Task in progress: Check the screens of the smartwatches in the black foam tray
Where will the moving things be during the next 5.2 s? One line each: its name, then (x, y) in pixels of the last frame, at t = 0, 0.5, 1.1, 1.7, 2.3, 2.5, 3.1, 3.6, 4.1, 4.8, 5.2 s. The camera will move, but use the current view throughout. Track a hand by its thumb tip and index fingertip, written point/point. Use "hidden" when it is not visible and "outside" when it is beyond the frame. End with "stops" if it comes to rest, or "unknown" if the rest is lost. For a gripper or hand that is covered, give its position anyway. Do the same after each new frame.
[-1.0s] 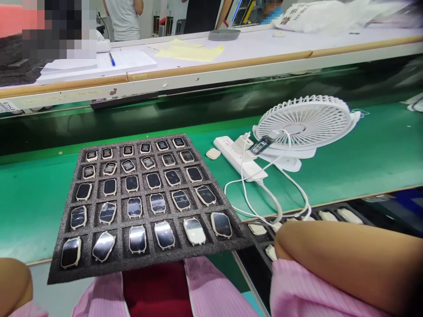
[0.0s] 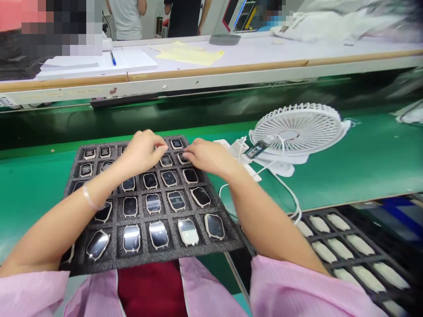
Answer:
square smartwatch with silver case: (166, 160) (169, 158) (148, 162) (126, 166) (124, 163) (122, 164) (124, 160) (123, 161) stops
square smartwatch with silver case: (184, 158) (181, 156) (129, 159) (131, 165) (134, 159) stops
left hand: (163, 146)/(161, 149) (168, 161)/(166, 156) unknown

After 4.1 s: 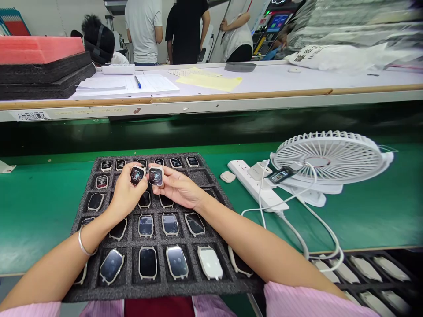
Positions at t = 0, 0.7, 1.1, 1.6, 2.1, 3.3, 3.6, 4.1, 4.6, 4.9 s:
square smartwatch with silver case: (137, 175) (137, 176) (137, 175) (137, 175) (137, 175) (144, 179) (144, 180) (144, 179) (147, 182) (147, 182)
right hand: (162, 178)/(150, 166) (163, 178)/(150, 166) (163, 178)/(150, 166) (163, 177)/(150, 166) (162, 179)/(150, 166) (160, 180)/(156, 169) (158, 180)/(156, 170) (160, 181)/(157, 168) (160, 173)/(157, 172) (159, 179)/(157, 172)

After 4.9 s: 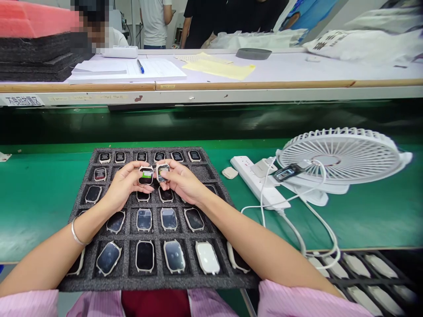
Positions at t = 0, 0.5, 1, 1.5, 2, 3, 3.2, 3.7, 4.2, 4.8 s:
square smartwatch with silver case: (146, 175) (145, 174) (145, 174) (189, 300) (132, 179) (147, 175) stops
left hand: (144, 173)/(147, 166) (147, 174)/(147, 165) (149, 176)/(147, 164) outside/(230, 256) (146, 195)/(135, 148) (146, 167)/(148, 163) (145, 165)/(149, 163) (142, 165)/(149, 163) (143, 164)/(148, 162) (150, 177)/(148, 162)
right hand: (159, 173)/(157, 165) (159, 178)/(156, 165) (159, 177)/(156, 164) (172, 192)/(162, 157) unknown

